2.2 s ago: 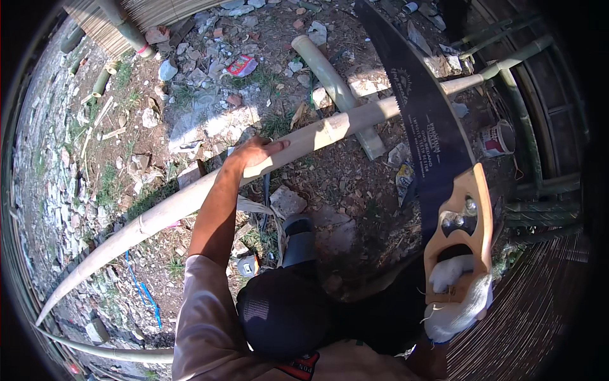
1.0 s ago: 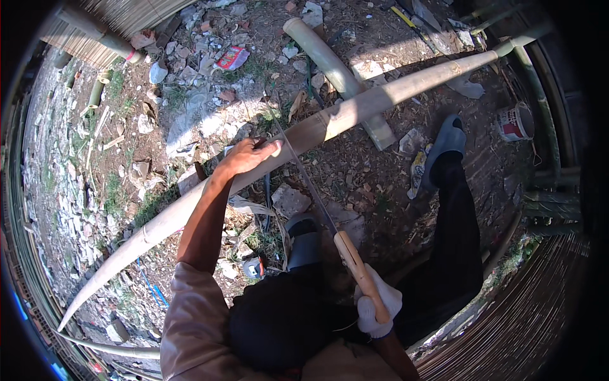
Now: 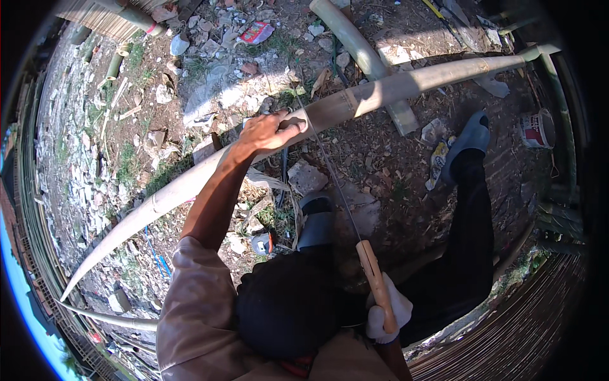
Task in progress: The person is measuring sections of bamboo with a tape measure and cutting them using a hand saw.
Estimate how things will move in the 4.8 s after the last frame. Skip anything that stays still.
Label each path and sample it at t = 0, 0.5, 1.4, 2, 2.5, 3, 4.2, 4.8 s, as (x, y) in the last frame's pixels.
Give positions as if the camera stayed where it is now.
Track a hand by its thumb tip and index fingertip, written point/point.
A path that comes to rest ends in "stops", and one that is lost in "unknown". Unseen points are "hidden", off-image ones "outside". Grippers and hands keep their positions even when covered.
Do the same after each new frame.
hand saw with wooden handle: (353, 224) (345, 212) (360, 68) (503, 268) (521, 274) stops
orange and black tape measure: (262, 244) (262, 244) (262, 244) (262, 244) (289, 222) (335, 186) (385, 197) (382, 178)
left hand: (301, 134)/(287, 117) (302, 123)/(284, 116) (309, 139)/(289, 118) (264, 217)/(249, 208) (268, 237)/(250, 222) (362, 248)/(390, 191) (406, 229)/(419, 189) (389, 204)/(417, 181)
right hand: (377, 309)/(385, 272) (373, 297)/(382, 257) (512, 256)/(491, 230) (495, 280)/(496, 277) (434, 252)/(436, 257) (417, 254)/(428, 168) (425, 237)/(430, 185) (427, 200)/(420, 177)

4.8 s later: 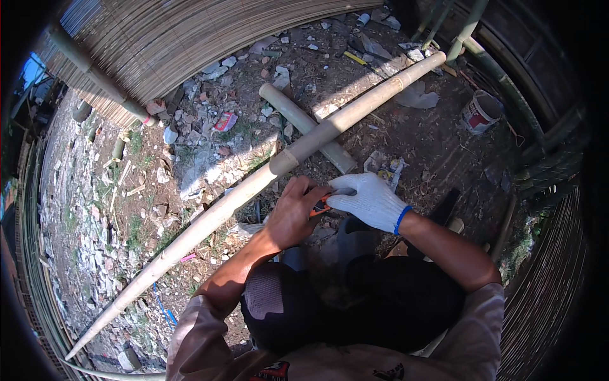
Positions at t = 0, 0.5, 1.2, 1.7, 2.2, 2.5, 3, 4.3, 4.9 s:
orange and black tape measure: (319, 204) (283, 237) (309, 236) (296, 240) (255, 251) (285, 214) (302, 183) (291, 182) (250, 193)
left hand: (318, 215)/(328, 191) (293, 252)/(288, 245) (329, 226)/(322, 245) (318, 225)/(315, 236) (272, 228)/(270, 240) (309, 186)/(305, 202) (325, 156)/(321, 171) (311, 155)/(309, 168) (257, 178)/(256, 187)
right hand: (333, 199)/(331, 188) (567, 127)/(568, 112) (358, 188)/(355, 203) (379, 168)/(374, 175) (418, 106)/(413, 108) (386, 146)/(379, 147) (399, 222)/(393, 222) (396, 228)/(390, 230) (390, 234)/(386, 236)

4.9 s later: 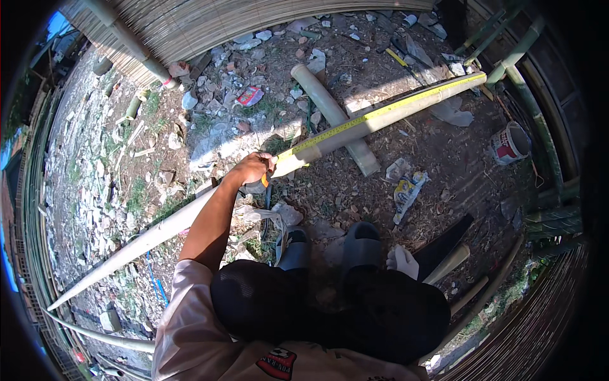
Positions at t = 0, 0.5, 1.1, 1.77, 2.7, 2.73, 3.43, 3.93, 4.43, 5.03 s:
orange and black tape measure: (264, 175) (241, 175) (243, 190) (249, 184) (248, 182) (248, 182) (249, 182) (247, 192) stops
left hand: (274, 162)/(272, 171) (254, 155)/(247, 166) (257, 170)/(250, 175) (259, 176)/(249, 178) (259, 175)/(249, 179) (259, 176)/(248, 178) (259, 176)/(249, 176) (254, 178)/(245, 182) stops

